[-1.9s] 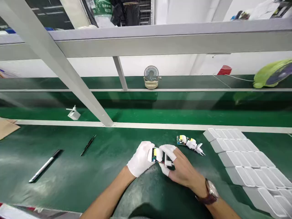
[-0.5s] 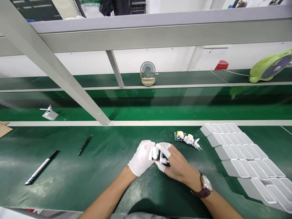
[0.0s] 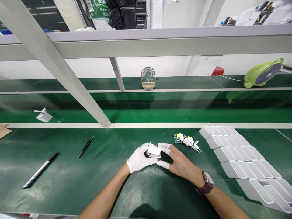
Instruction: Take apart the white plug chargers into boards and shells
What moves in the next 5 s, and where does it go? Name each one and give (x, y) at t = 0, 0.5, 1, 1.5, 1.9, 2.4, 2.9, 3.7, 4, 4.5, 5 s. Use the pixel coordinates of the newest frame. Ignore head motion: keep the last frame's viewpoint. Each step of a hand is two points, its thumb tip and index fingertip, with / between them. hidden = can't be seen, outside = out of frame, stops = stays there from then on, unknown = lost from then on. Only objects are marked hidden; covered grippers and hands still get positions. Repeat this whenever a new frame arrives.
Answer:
circuit board with white plug: (154, 150) (153, 143) (153, 140) (150, 142) (145, 141) (148, 138) (145, 140) (142, 142) (140, 140) (142, 143) (144, 145)
white charger shell: (155, 155) (158, 146) (159, 141) (156, 145) (151, 146) (153, 142) (150, 146) (147, 147) (146, 146) (149, 148) (148, 152)
left hand: (158, 159)/(157, 152) (152, 150)/(151, 145) (152, 160)/(151, 153) (149, 145)/(152, 147) (137, 143)/(142, 135) (151, 154)/(152, 139) (152, 157)/(149, 136) (152, 156)/(149, 136) (151, 156)/(149, 136) (152, 157)/(149, 136) (159, 163)/(155, 144)
right hand: (161, 162)/(159, 147) (160, 160)/(156, 149) (161, 161)/(153, 155) (159, 163)/(153, 157) (159, 158)/(153, 152) (158, 160)/(158, 145) (159, 159)/(156, 153) (158, 161)/(153, 152) (159, 161)/(156, 149) (158, 161)/(152, 155) (161, 149)/(156, 147)

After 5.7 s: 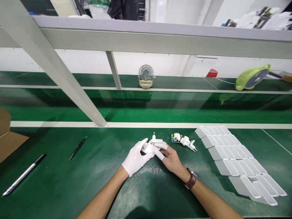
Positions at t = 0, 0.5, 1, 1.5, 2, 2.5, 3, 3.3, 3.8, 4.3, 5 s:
circuit board with white plug: (156, 141) (137, 117) (57, 102) stops
white charger shell: (150, 148) (143, 121) (68, 105) stops
circuit board with white plug: (177, 138) (177, 138) (177, 138) (177, 138) (177, 138) (177, 138) (179, 134) (177, 134) (180, 146) (171, 148) (166, 147)
white charger shell: (245, 186) (245, 186) (245, 186) (245, 186) (245, 186) (245, 186) (246, 177) (240, 185) (165, 146) (143, 143) (148, 150)
left hand: (152, 153)/(150, 139) (137, 124)/(133, 123) (140, 126)/(136, 123) (146, 115)/(145, 113) (130, 135)/(126, 131) (176, 140)/(179, 127) (181, 139)/(180, 127) (176, 140)/(174, 128) (166, 156)/(166, 133) (149, 150)/(145, 135) (151, 155)/(152, 143)
right hand: (156, 153)/(154, 146) (163, 150)/(158, 146) (166, 149)/(161, 146) (163, 153)/(159, 150) (164, 149)/(160, 145) (203, 152)/(206, 141) (265, 198)/(260, 200) (262, 202)/(253, 200) (177, 155)/(172, 151) (175, 154)/(171, 143) (171, 153)/(168, 140)

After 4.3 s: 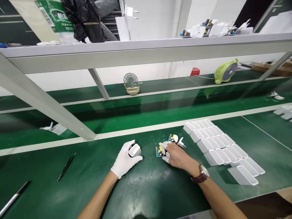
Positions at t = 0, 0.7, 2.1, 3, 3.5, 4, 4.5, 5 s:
circuit board with white plug: (162, 151) (154, 151) (149, 158) (148, 158) (147, 158) (140, 157) (141, 155) (138, 153)
white charger shell: (135, 150) (140, 157) (141, 160) (141, 159) (141, 160) (146, 155) (145, 157) (143, 159)
left hand: (140, 157)/(135, 142) (143, 162)/(142, 149) (147, 163)/(147, 153) (148, 163)/(147, 151) (149, 162)/(147, 151) (144, 160)/(146, 154) (138, 157)/(137, 151) (131, 151)/(132, 152)
right hand: (166, 156)/(161, 146) (160, 156)/(155, 144) (155, 165)/(147, 153) (154, 164)/(146, 154) (153, 166)/(146, 156) (152, 166)/(149, 152) (152, 163)/(143, 159) (149, 162)/(140, 159)

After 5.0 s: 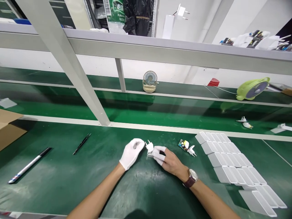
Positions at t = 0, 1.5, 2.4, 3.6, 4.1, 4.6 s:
circuit board with white plug: (150, 147) (154, 142) (154, 144) (153, 142) (156, 139) (161, 149)
white charger shell: (154, 154) (158, 143) (158, 145) (154, 150) (154, 149) (164, 150)
left hand: (144, 142)/(143, 144) (152, 157)/(153, 151) (152, 157)/(153, 146) (157, 164)/(154, 144) (155, 163)/(153, 143) (154, 155)/(153, 149)
right hand: (158, 158)/(152, 153) (159, 156)/(158, 149) (159, 156)/(159, 149) (159, 152)/(155, 153) (159, 151)/(156, 149) (158, 159)/(153, 156)

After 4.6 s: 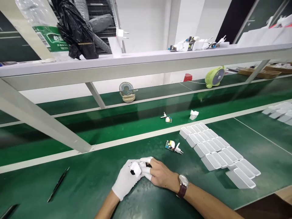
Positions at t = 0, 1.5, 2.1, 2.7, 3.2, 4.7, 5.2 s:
circuit board with white plug: (136, 168) (100, 177) (117, 144) (22, 152) stops
white charger shell: (142, 167) (105, 183) (122, 143) (34, 152) stops
circuit board with white plug: (167, 119) (167, 119) (167, 119) (132, 127) (159, 145) (165, 150) (165, 150)
white charger shell: (240, 178) (240, 178) (240, 178) (240, 178) (240, 178) (236, 176) (139, 148)
left hand: (142, 171)/(141, 164) (146, 180)/(137, 159) (125, 145)/(123, 143) (134, 132)/(130, 127) (156, 149)/(156, 137) (241, 197)/(230, 184) (144, 149)/(141, 154)
right hand: (146, 174)/(139, 174) (145, 165)/(141, 166) (147, 172)/(140, 164) (144, 176)/(140, 171) (143, 179)/(144, 176) unknown

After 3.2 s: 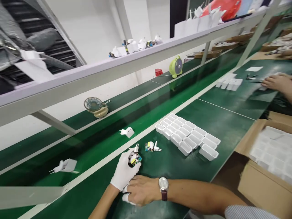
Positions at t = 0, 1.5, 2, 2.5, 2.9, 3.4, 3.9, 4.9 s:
circuit board with white plug: (134, 158) (146, 157) (146, 157) (147, 163) (131, 180) (136, 177) (126, 183) (124, 191)
white charger shell: (208, 153) (205, 157) (116, 170) (114, 190) (112, 196) (117, 190) (121, 191) (122, 195)
left hand: (136, 161)/(133, 149) (211, 176)/(202, 167) (121, 169)/(119, 176) (119, 193)/(114, 200) (116, 202)/(109, 203) (122, 199)/(116, 185) (125, 195)/(116, 179) (126, 195)/(123, 187)

